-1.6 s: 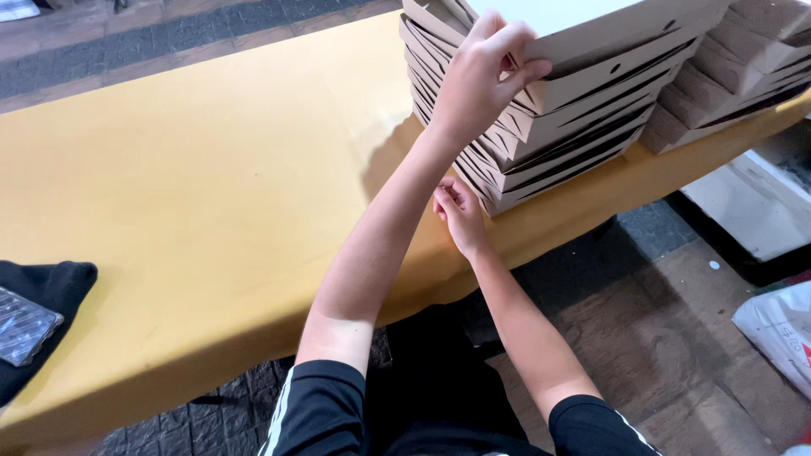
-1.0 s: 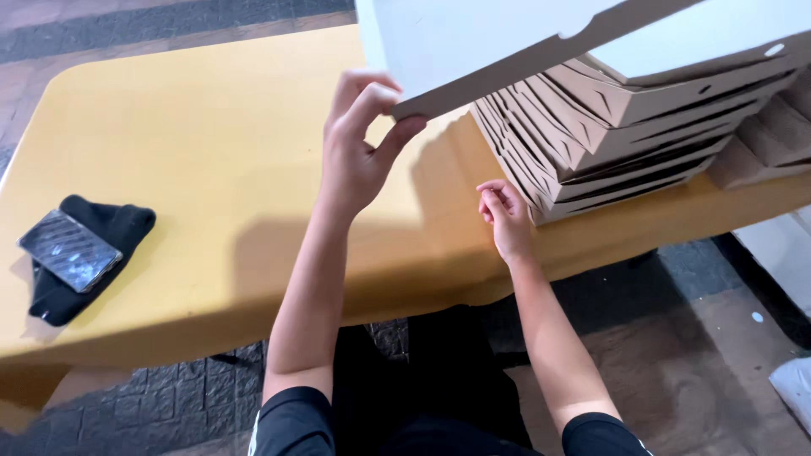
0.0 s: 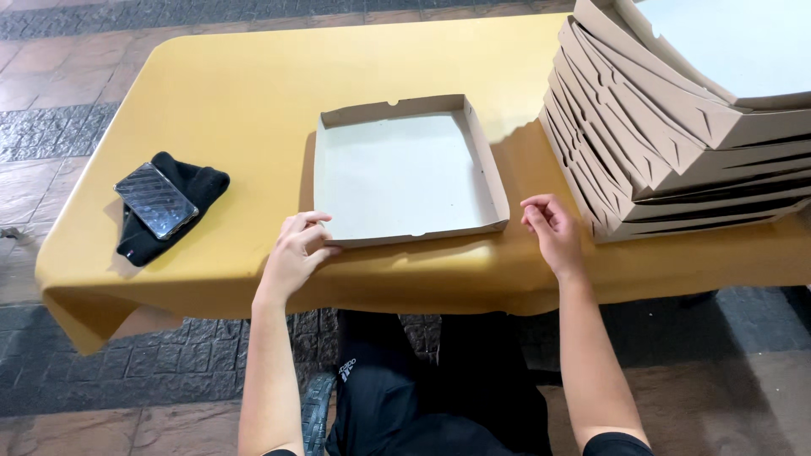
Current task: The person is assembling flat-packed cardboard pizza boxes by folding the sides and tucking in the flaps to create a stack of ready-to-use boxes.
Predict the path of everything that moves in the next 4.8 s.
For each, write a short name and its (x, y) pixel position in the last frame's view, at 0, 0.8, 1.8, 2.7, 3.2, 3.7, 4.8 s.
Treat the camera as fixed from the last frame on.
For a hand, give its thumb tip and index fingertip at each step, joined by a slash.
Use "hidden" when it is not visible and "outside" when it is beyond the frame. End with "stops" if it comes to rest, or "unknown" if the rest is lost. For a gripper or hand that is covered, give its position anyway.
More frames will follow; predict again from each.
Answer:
cardboard pizza box tray: (403, 171) (401, 172) (404, 169) (402, 167) (385, 171) (388, 170) (400, 167)
left hand: (340, 250)/(329, 246) (481, 231)/(479, 219) (427, 211)/(430, 208) (420, 258)/(416, 246) (461, 231)/(454, 233) (396, 223)/(387, 220) (434, 254)/(447, 255)
right hand: (530, 207)/(524, 204) (499, 223)/(496, 215) (514, 213)/(512, 200) (478, 225)/(478, 200) (468, 228)/(473, 207) (494, 217)/(491, 205) (453, 241)/(470, 198)

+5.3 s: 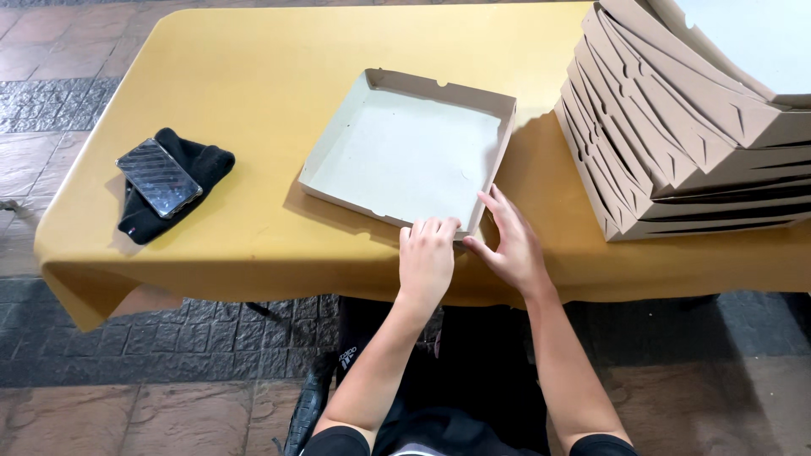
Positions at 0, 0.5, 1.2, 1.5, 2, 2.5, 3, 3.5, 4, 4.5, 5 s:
cardboard pizza box tray: (412, 155) (401, 148) (400, 148) (402, 160) (391, 165) (388, 162) (386, 162) (385, 159) (386, 158) (389, 162) (388, 166)
left hand: (448, 233)/(457, 226) (338, 213)/(350, 195) (358, 249)/(384, 241) (420, 261)/(450, 255) (441, 247)/(469, 232) (454, 238)/(459, 230) (456, 233)/(458, 229) (460, 226)/(465, 225) (463, 223)/(461, 216) (354, 223)/(338, 214) (358, 235)/(331, 217)
right hand: (462, 238)/(479, 191) (494, 220)/(485, 198) (491, 221)/(488, 191) (484, 223)/(488, 192) (465, 239)/(479, 200) (466, 240)/(471, 206) (461, 250)/(465, 222) (464, 244)/(474, 219) (483, 230)/(489, 225) (506, 223)/(502, 218) (501, 226)/(497, 211)

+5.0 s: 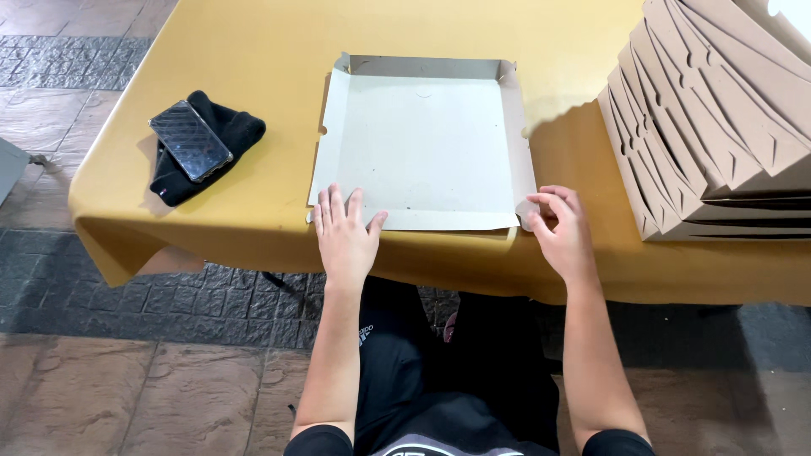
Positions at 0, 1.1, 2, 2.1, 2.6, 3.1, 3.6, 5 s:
cardboard pizza box tray: (422, 144) (420, 142) (421, 149) (424, 149) (450, 152) (452, 148) (456, 144) (454, 140)
left hand: (386, 213)/(359, 192) (396, 204)/(369, 180) (393, 100)/(376, 87) (393, 100)/(374, 84) (438, 108)/(417, 87) (427, 82)/(408, 67) (433, 76)/(412, 63) (428, 73)/(418, 72)
right hand: (534, 215)/(531, 199) (488, 200)/(494, 186) (469, 102)/(477, 95) (470, 100)/(477, 90) (501, 99)/(504, 91) (481, 89)/(493, 70) (484, 83)/(498, 68) (509, 94)/(510, 82)

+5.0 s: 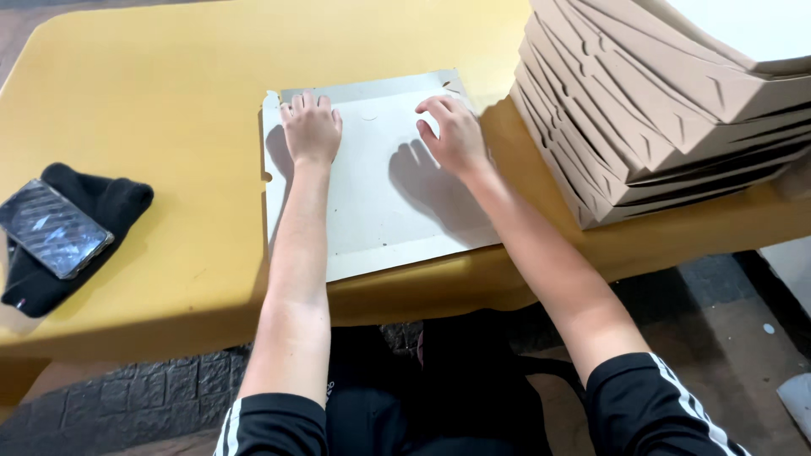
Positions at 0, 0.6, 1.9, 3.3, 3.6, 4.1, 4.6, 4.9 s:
cardboard pizza box tray with round hole: (729, 28) (729, 28) (733, 2) (382, 172) stops
left hand: (334, 111)/(323, 112) (596, 90)/(598, 68) (631, 53)/(622, 45) (313, 259)/(308, 257) (354, 240)/(344, 235) (482, 226)/(486, 207) (476, 224)/(470, 206) (392, 217)/(385, 207)
right hand: (421, 125)/(419, 113) (715, 87)/(712, 78) unknown

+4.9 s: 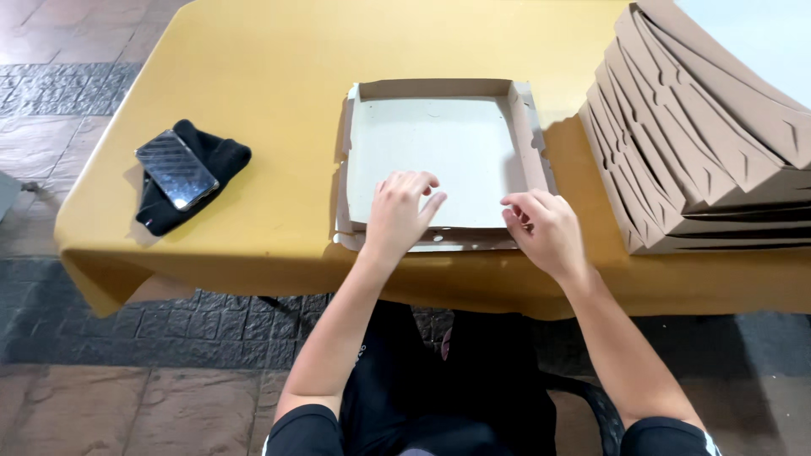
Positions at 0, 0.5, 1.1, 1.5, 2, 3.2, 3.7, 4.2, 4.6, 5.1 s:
cardboard pizza box tray with round hole: (438, 156) (434, 158) (434, 159) (445, 170) (477, 195) (438, 153) (455, 160) (445, 149) stops
left hand: (443, 199)/(438, 189) (349, 202)/(351, 207) (359, 201)/(353, 206) (338, 190)/(348, 182) (359, 208)/(364, 190) (451, 232)/(452, 232) (524, 271)/(540, 240) (523, 231)/(517, 220) (535, 218)/(532, 219) (519, 218)/(515, 213)
right hand: (505, 211)/(502, 204) (379, 232)/(377, 220) (373, 232)/(375, 232) (404, 254)/(398, 254) (491, 287)/(484, 292) (548, 209)/(556, 194) (542, 211)/(551, 183) (536, 214)/(540, 190) (549, 206)/(550, 185) (565, 210)/(558, 190)

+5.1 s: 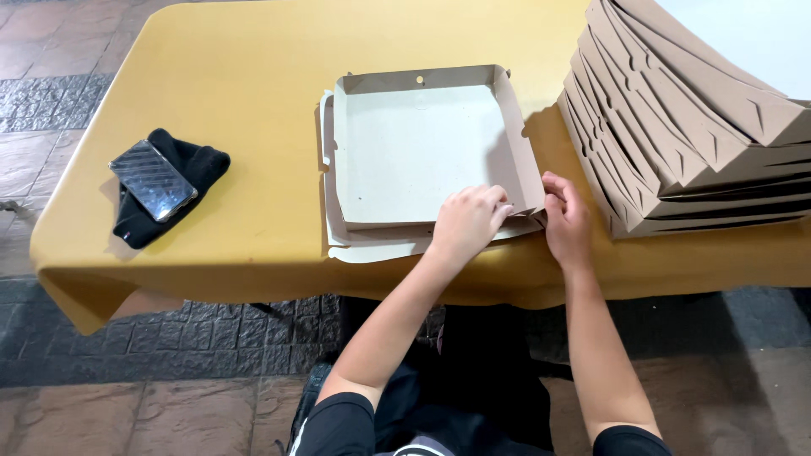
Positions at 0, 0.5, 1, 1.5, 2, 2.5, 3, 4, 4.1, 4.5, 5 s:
cardboard pizza box tray with round hole: (431, 147) (431, 149) (428, 152) (427, 153) (426, 154) (426, 157) (422, 164) (427, 158) stops
left hand: (504, 209)/(500, 204) (345, 204)/(352, 200) (342, 212)/(343, 215) (354, 212)/(354, 210) (359, 211)/(348, 209) (384, 223)/(356, 205) (389, 239)/(354, 206) (371, 218)/(353, 212) (380, 216)/(361, 210) (506, 207)/(495, 184) (655, 68)/(745, 39)
right hand: (548, 198)/(541, 179) (450, 213)/(446, 199) (360, 233)/(355, 223) (361, 232)/(355, 226) (360, 243)/(356, 236) (461, 207)/(458, 191) (498, 220)/(503, 193) (502, 224)/(506, 206) (506, 224)/(511, 206) (557, 206)/(550, 194) (570, 207)/(557, 196)

